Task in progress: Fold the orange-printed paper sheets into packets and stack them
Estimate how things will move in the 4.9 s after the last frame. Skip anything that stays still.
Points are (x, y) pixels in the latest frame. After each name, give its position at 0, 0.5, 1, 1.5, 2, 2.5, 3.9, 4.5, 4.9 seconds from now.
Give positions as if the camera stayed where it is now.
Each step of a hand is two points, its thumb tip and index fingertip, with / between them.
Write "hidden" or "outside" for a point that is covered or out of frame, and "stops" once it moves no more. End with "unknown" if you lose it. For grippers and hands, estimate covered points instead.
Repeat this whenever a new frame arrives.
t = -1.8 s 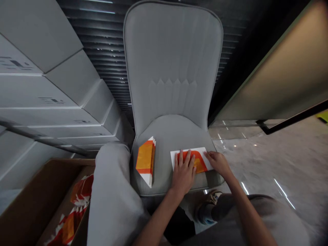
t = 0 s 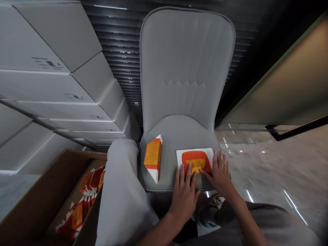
left hand: (200, 189)/(198, 170) (194, 190)/(189, 173) (190, 186)/(187, 178) (191, 174)/(195, 167) (193, 172)/(195, 166) (187, 168)/(193, 162) (204, 181)/(205, 165) (204, 179)/(204, 164) (202, 179)/(204, 164)
right hand: (201, 169)/(216, 153) (205, 169)/(225, 153) (224, 165)/(238, 153) (202, 175)/(198, 161) (203, 174)/(198, 162) (206, 167)/(207, 169) (214, 164)/(217, 163) stops

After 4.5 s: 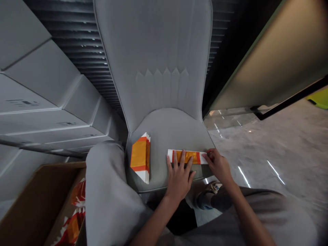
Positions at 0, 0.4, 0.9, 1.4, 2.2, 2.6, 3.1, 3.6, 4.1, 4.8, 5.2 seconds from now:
orange-printed paper sheet: (189, 158) (188, 157) (189, 158) (189, 156) (186, 156) (188, 155) (186, 155) (185, 153) stops
left hand: (195, 171)/(193, 156) (193, 171)/(194, 157) (194, 171)/(194, 155) (193, 169)/(194, 155) (189, 169)/(175, 146) (180, 167)/(171, 146) (185, 165)/(171, 145) (175, 157)/(171, 145) (177, 161)/(180, 159) (181, 163)/(184, 160) (181, 162)/(183, 161)
right hand: (205, 154)/(207, 153) (204, 153)/(206, 153) (204, 153)/(206, 153) (204, 153)/(206, 153) (187, 168)/(192, 150) (177, 171)/(175, 154) (198, 166)/(202, 151) (204, 159)/(201, 154) (199, 161)/(192, 156) (196, 162)/(190, 157) (195, 160)/(191, 158)

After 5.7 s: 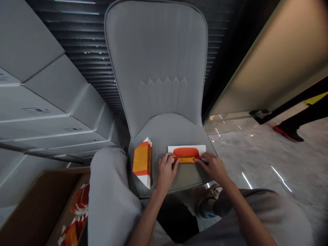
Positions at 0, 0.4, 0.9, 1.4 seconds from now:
left hand: (178, 160)/(178, 158) (177, 159)/(178, 157) (189, 170)/(189, 157) (196, 177)/(190, 157)
right hand: (196, 159)/(200, 160) (195, 158)/(200, 159) (194, 158)/(199, 157) (196, 157)/(197, 153)

